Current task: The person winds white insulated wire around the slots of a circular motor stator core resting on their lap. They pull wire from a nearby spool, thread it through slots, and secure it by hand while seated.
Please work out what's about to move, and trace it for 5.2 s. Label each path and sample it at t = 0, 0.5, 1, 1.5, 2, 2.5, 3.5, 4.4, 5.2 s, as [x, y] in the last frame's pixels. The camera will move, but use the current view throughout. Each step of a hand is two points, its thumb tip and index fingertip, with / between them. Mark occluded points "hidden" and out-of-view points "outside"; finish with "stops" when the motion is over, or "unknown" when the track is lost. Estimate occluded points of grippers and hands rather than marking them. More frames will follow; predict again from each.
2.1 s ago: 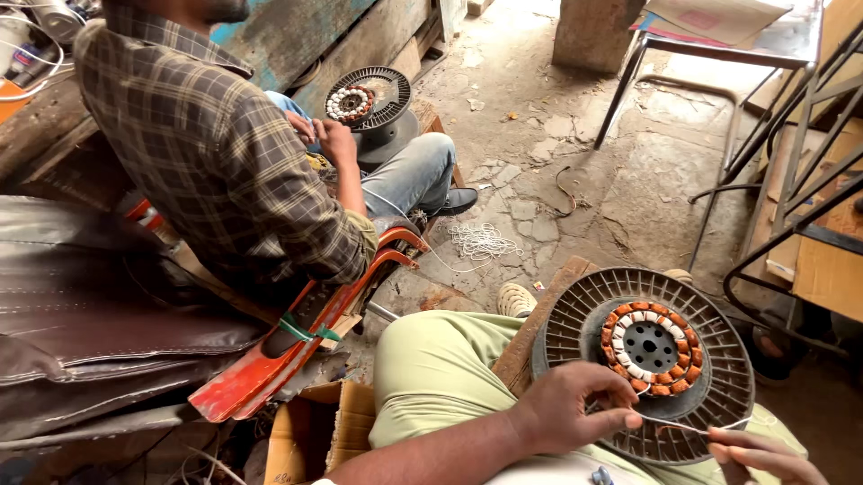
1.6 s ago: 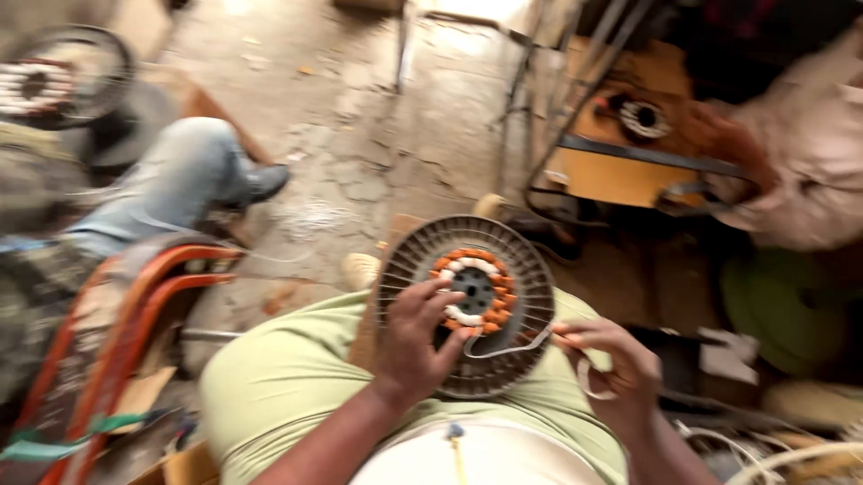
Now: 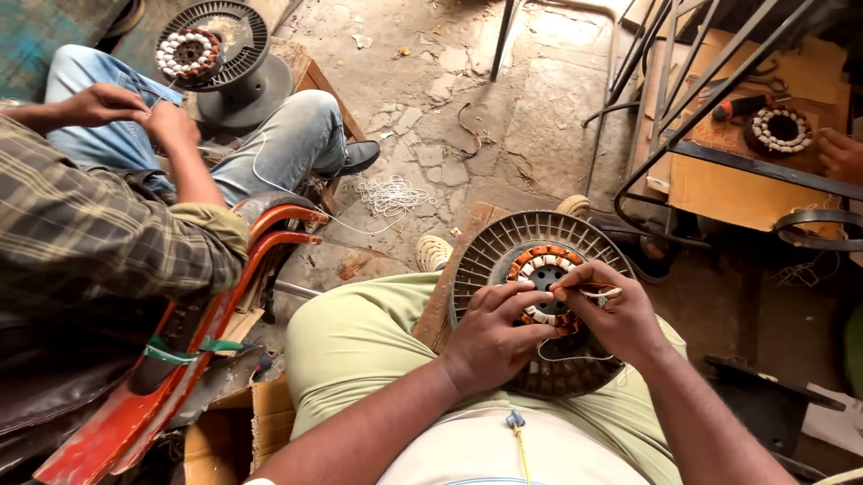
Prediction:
white insulated wire: [573, 358] [569, 361] [571, 358] [559, 347] [583, 355] [580, 353] stops
left hand: [536, 346]/[550, 337] [536, 337]/[542, 329] [533, 346]/[550, 333] [549, 340]/[552, 330] [544, 332]/[548, 321] [545, 332]/[548, 320] stops
right hand: [563, 296]/[564, 288] [554, 299]/[556, 292] [552, 297]/[557, 291] [553, 298]/[559, 291] [558, 300]/[562, 293] [561, 301]/[568, 295] [563, 300]/[572, 294] [557, 306]/[557, 295] [572, 323]/[581, 288]

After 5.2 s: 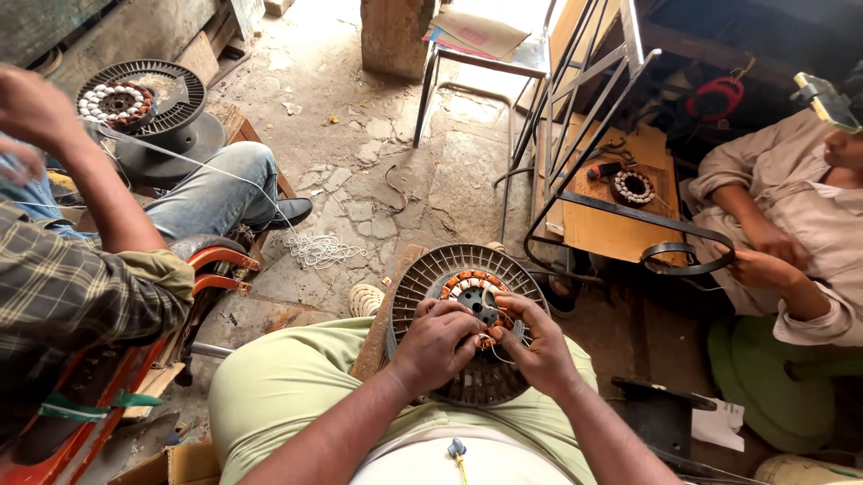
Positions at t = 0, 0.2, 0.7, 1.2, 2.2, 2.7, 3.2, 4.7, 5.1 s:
white insulated wire: [499, 356] [486, 338] [506, 356] [495, 334] [520, 318] [504, 318] [489, 342] [522, 323] [519, 317]
left hand: [476, 339]/[477, 332] [477, 337]/[479, 328] [484, 336]/[484, 327] [483, 335]/[484, 325] [480, 322]/[477, 320] stops
right hand: [493, 332]/[498, 301] [491, 347]/[495, 317] [491, 375]/[494, 324] [493, 377]/[493, 336] [540, 324]/[535, 309] [487, 349]/[484, 335] [505, 376]/[503, 368] [521, 350]/[507, 336] [510, 341]/[508, 330]

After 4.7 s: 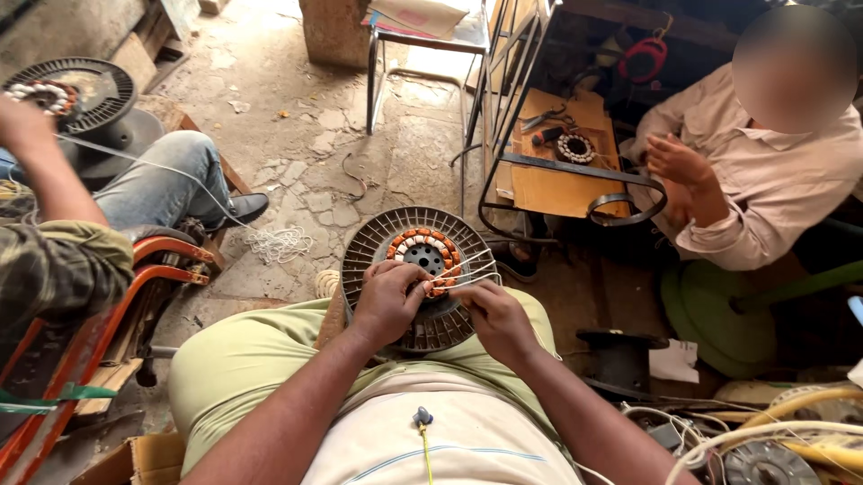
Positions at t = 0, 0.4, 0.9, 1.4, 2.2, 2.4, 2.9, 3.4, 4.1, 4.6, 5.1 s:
white insulated wire: [465, 280] [461, 274] [481, 303] [570, 345] [448, 318] [462, 322] [453, 335] [458, 340] [451, 346] [447, 345] [437, 366]
left hand: [429, 284]/[428, 282] [428, 285]/[427, 282] [428, 283]/[427, 281] [425, 286]/[425, 284] [429, 275]/[425, 273] [425, 278]/[421, 277] [427, 277]/[422, 269] [424, 282]/[423, 274] [423, 312]/[428, 279] [423, 310]/[424, 279] [422, 350]/[412, 343]
right hand: [468, 306]/[453, 294] [455, 297]/[452, 287] [530, 326]/[534, 322] [704, 302]/[707, 295] [472, 351]/[475, 346] [495, 361]/[499, 359] [484, 392]/[486, 389] [501, 411]/[499, 413] [485, 412]/[483, 414] [482, 433]/[485, 430] [480, 409]/[481, 408]

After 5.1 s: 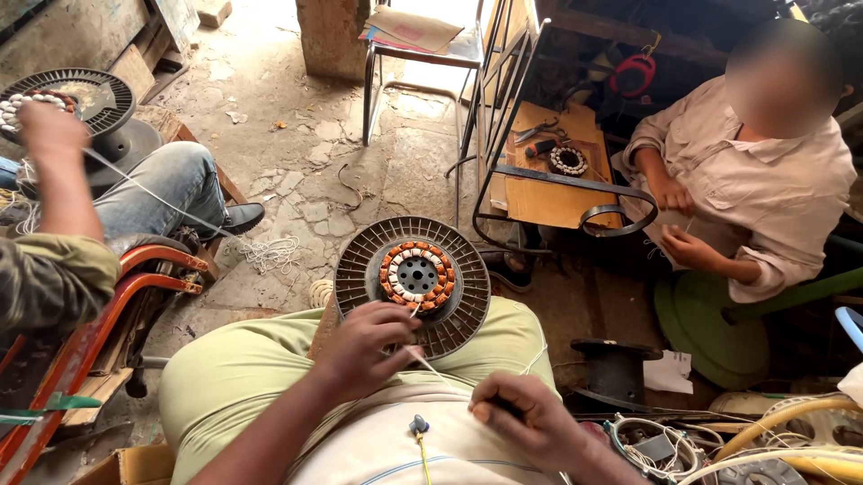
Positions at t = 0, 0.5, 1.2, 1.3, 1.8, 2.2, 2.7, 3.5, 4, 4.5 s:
white insulated wire: [434, 372] [373, 350] [358, 328] [362, 330] [359, 329] [359, 332] [356, 330] [400, 308] [323, 344] [323, 344]
left hand: [419, 356]/[409, 349] [226, 372]/[225, 371] [124, 395]/[85, 392] [170, 384]/[137, 361] [455, 383]/[457, 374] [440, 382]/[436, 377] [415, 353]/[408, 350] [410, 328]/[398, 317] [441, 318]/[402, 239] [420, 309]/[400, 234]
right hand: [477, 414]/[478, 413] [526, 360]/[520, 358] [534, 342]/[528, 328] [512, 347]/[510, 317] [447, 398]/[428, 306] [433, 399]/[420, 317] [446, 354]/[452, 345] [448, 311]/[451, 303] [465, 267]/[472, 261] [461, 267]/[468, 263]

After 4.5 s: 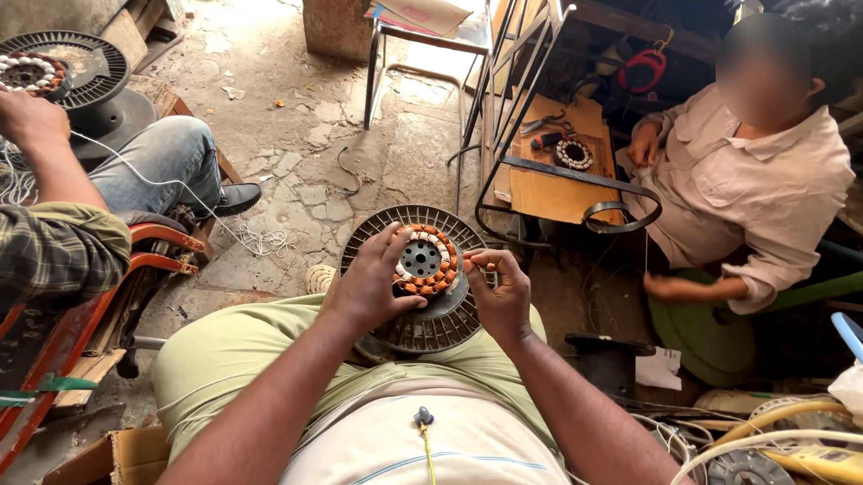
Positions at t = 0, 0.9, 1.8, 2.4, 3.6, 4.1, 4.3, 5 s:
white insulated wire: [324, 339] [395, 287] [397, 279] stops
left hand: [422, 306]/[405, 229] [398, 293]/[389, 293] [383, 281]/[385, 285] [383, 282]/[385, 285] [376, 280]/[381, 276] stops
right hand: [466, 265]/[473, 261] [459, 266]/[468, 265] [457, 247]/[460, 244] [436, 261]/[434, 256] [437, 258]/[437, 252] [433, 269]/[433, 261] stops

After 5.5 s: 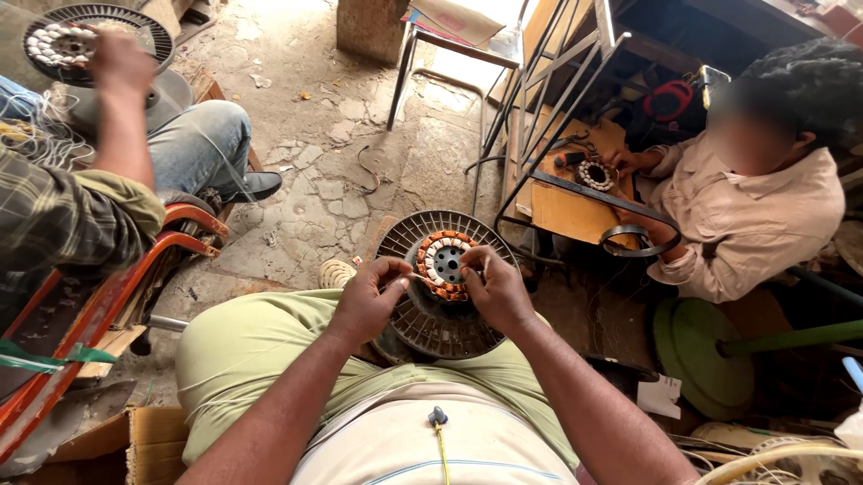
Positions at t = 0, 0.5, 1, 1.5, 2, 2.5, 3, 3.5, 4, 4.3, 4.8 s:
motor stator with copper and white coils: [449, 264] [449, 264] [449, 264] [449, 264] [441, 272] [439, 250] [438, 248] [441, 257] stops
white insulated wire: [425, 279] [343, 325] [359, 305] [452, 299] [406, 310] [411, 301] [421, 301] [426, 309] stops
left hand: [404, 279]/[408, 270] [442, 296]/[441, 287] [451, 311]/[451, 299] [453, 306]/[448, 300] [405, 318]/[407, 287] [405, 311]/[397, 301] [411, 306]/[406, 300] stops
right hand: [465, 270]/[466, 260] [466, 291]/[463, 279] [467, 310]/[467, 296] [468, 312]/[467, 307] [468, 296]/[473, 294] [457, 289]/[465, 281] [454, 304]/[460, 296] [458, 311]/[460, 299] stops

